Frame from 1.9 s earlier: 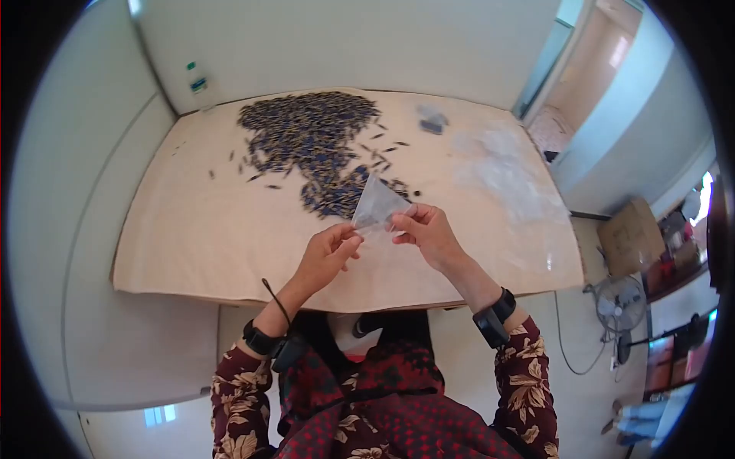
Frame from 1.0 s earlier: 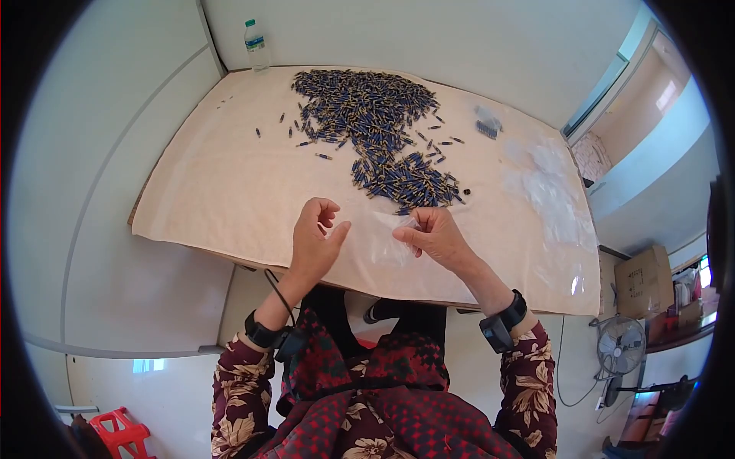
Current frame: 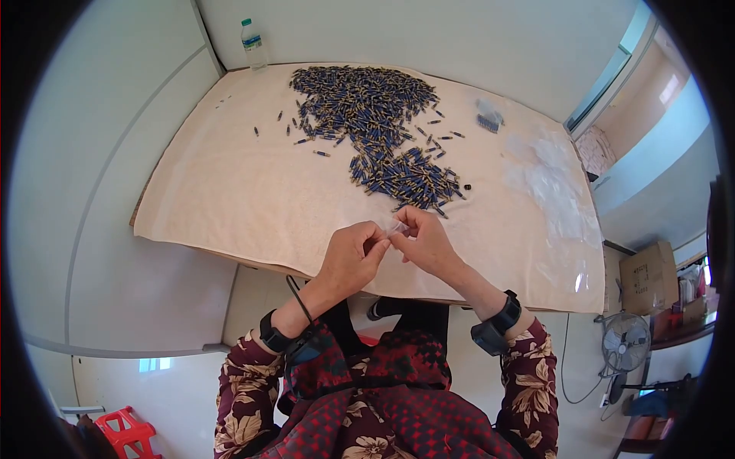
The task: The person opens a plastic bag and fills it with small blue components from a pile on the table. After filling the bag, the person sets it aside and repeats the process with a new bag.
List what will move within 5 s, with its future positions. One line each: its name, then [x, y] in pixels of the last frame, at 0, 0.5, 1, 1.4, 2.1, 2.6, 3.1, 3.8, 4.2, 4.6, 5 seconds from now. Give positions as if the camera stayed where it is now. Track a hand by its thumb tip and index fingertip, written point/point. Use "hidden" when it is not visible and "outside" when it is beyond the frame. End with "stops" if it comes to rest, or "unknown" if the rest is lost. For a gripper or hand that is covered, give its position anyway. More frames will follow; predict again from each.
clear plastic bag: [389, 231] [385, 228] [385, 219] [381, 223] [394, 230] [393, 242] [375, 278] [390, 243] [390, 233] [390, 243] [389, 236]
left hand: [387, 243]/[379, 245] [380, 237]/[373, 243] [381, 240]/[388, 226] [361, 244]/[384, 222] [370, 242]/[389, 232] [384, 228]/[385, 227] [391, 243]/[393, 241] [384, 230]/[383, 225] [376, 227]/[377, 204] [396, 270]/[380, 214] [389, 261]/[376, 207]
right hand: [390, 235]/[394, 230] [396, 228]/[404, 225] [393, 222]/[400, 221] [388, 234]/[392, 228] [396, 227]/[401, 220] [411, 240]/[409, 238] [402, 283]/[391, 279] [407, 233]/[406, 236] [407, 219]/[404, 220] [407, 234]/[402, 238] [405, 232]/[400, 235]

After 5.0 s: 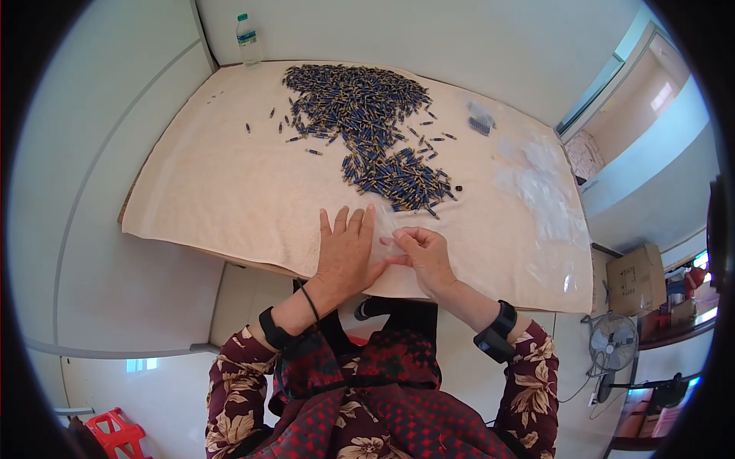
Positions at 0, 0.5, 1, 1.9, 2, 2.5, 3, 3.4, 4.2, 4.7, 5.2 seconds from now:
pair of blue and gold components: hidden hidden hidden hidden hidden [427, 196] [415, 202] [414, 213] [418, 201] [417, 188] [414, 192]
left hand: [382, 260]/[369, 206] [365, 263]/[370, 210] [368, 259]/[377, 211] [418, 201]/[412, 192] [417, 202]/[411, 196] [415, 190]/[410, 191] [410, 198]/[404, 204] [416, 199]/[408, 209] [398, 176]/[400, 179] [401, 179]/[402, 177] [402, 190]/[403, 188]
right hand: [398, 231]/[393, 235] [437, 213]/[438, 204] [436, 214]/[439, 211] [429, 200]/[432, 199] [429, 202]/[432, 202] [442, 197]/[438, 198] [424, 201]/[422, 202] [417, 210]/[418, 211] [429, 196]/[426, 192] [434, 182]/[431, 172] [421, 193]/[417, 179]

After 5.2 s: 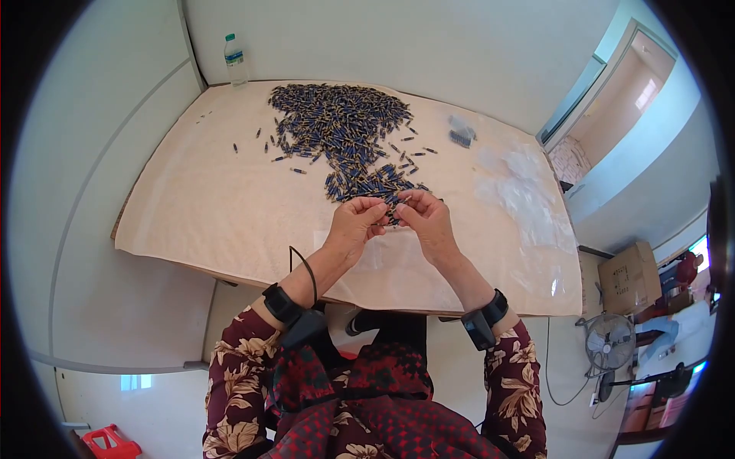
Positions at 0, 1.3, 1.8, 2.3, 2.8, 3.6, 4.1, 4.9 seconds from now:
clear plastic bag: [370, 255] [370, 255] [371, 260] [368, 261] [360, 264] [358, 256] [338, 248] [353, 259]
pair of blue and gold components: [393, 207] [392, 229] [394, 253] [381, 255] [370, 262] hidden hidden hidden
left hand: [382, 204]/[382, 203] [386, 227]/[385, 227] [365, 254]/[377, 252] [367, 255]/[368, 254] [367, 258]/[368, 255] [366, 260]/[371, 254] [378, 265]/[376, 246] [375, 259]/[374, 240]
right hand: [400, 207]/[396, 194] [400, 227]/[398, 223] [401, 252]/[400, 253] [385, 254]/[387, 256] [379, 263]/[378, 262] [383, 269]/[378, 263] [405, 217]/[398, 209] [396, 205]/[392, 201]

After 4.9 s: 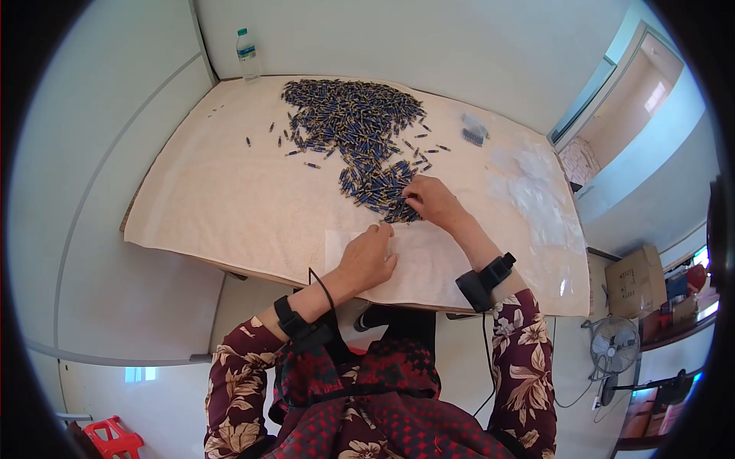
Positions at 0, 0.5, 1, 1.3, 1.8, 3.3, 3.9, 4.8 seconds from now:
clear plastic bag: [341, 248] [341, 248] [341, 248] [341, 248] [341, 248] [341, 248] [341, 248] [375, 257]
pair of blue and gold components: hidden [402, 199] [400, 203] [398, 205] [397, 202] [400, 212] [401, 227] [395, 246]
left hand: [389, 254]/[388, 235] [397, 203]/[402, 203] [399, 199]/[399, 212] [395, 199]/[399, 207] [395, 206]/[402, 212] [395, 217]/[393, 225] [396, 231]/[393, 238] [379, 252]/[382, 249]
right hand: [410, 201]/[406, 197] [406, 198]/[405, 201] [401, 205]/[400, 210] [407, 208]/[405, 210] [406, 198]/[402, 197] [404, 204]/[398, 201] [407, 223]/[405, 225] [403, 245]/[401, 247]

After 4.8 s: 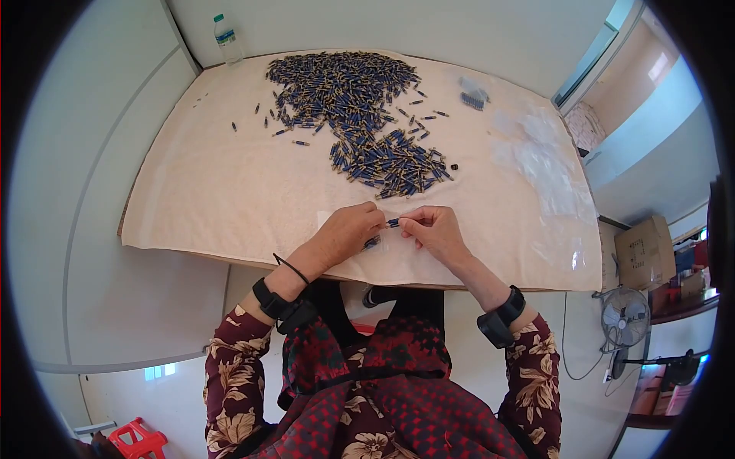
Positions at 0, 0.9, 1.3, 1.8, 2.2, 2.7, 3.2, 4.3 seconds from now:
pair of blue and gold components: [393, 223] [389, 224] [384, 220] [375, 232] [384, 231] [376, 232] [370, 230] [363, 230]
left hand: [376, 231]/[379, 227] [369, 232]/[371, 228] [370, 230]/[372, 227] [371, 233]/[372, 229] [370, 234]/[375, 228] [369, 233]/[373, 227] [367, 249]/[366, 215] [367, 251]/[364, 208]
right hand: [401, 221]/[400, 223] [397, 220]/[398, 223] [391, 217]/[392, 222] [386, 227]/[387, 230] [392, 232]/[394, 237] [384, 224]/[385, 226] [383, 228]/[382, 225] [372, 232]/[377, 230]

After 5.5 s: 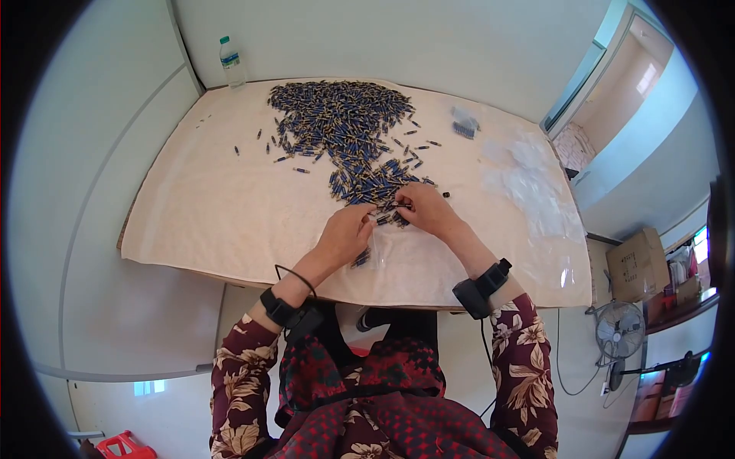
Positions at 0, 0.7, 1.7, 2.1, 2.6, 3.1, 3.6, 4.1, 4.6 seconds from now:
pair of blue and gold components: [393, 205] [389, 198] [386, 192] [377, 229] [380, 255] [382, 261] [383, 272] [394, 243] [382, 241]
left hand: [372, 225]/[373, 208] [384, 201]/[388, 196] [362, 198]/[367, 193] [371, 225]/[375, 216] [374, 252]/[377, 247] [373, 264]/[372, 260] [375, 278]/[372, 269] [364, 271]/[355, 226] unknown
right hand: [401, 211]/[399, 201] [393, 198]/[389, 193] [405, 194]/[404, 190] [387, 229]/[389, 225] [388, 260]/[385, 254] [391, 265]/[389, 249] [395, 268]/[391, 262] [403, 242]/[401, 241] [390, 239]/[389, 239]

